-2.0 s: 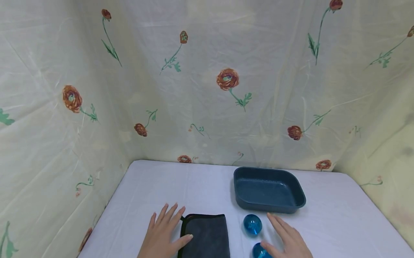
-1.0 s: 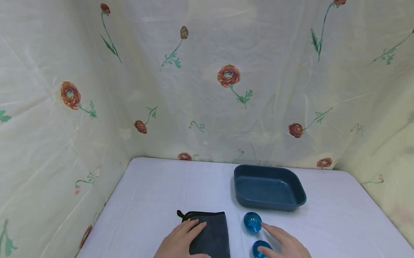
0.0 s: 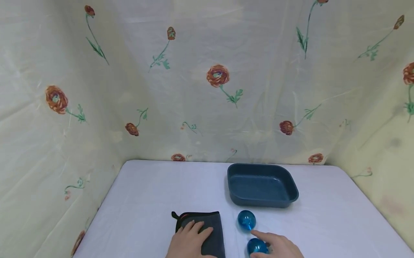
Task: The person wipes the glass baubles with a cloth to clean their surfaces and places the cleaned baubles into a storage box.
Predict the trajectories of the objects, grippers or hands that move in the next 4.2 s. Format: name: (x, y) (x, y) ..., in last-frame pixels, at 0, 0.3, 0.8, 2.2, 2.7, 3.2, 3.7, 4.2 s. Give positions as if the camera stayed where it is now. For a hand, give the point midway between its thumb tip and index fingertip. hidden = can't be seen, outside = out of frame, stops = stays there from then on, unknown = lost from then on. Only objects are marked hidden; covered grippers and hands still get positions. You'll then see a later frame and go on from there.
dark gray cloth: (206, 232) (206, 232) (201, 231) (200, 228) (201, 226) (202, 223) stops
blue glass bauble: (257, 249) (257, 249) (258, 248) (258, 245) (258, 239) (254, 234) (248, 230) (239, 230)
left hand: (223, 235) (225, 237) (227, 240) (225, 237) (224, 233) (219, 227) (217, 219) (216, 212)
right hand: (255, 236) (254, 239) (253, 241) (253, 239) (253, 233) (250, 226) (245, 223) (237, 222)

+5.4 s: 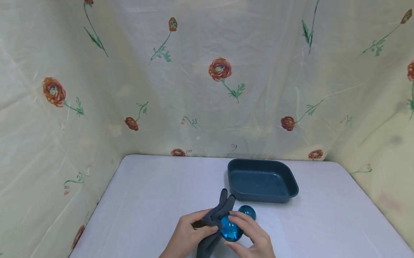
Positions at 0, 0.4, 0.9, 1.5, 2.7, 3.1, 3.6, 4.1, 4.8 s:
left hand: (224, 211) (225, 212) (225, 211) (224, 211) (226, 215) (228, 217) (228, 219) (227, 216) (224, 212)

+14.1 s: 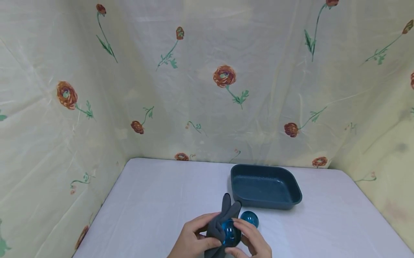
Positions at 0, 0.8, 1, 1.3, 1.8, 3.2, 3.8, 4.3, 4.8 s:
left hand: (227, 217) (229, 221) (230, 222) (230, 223) (230, 225) (227, 219) (226, 214) (226, 214) (228, 217)

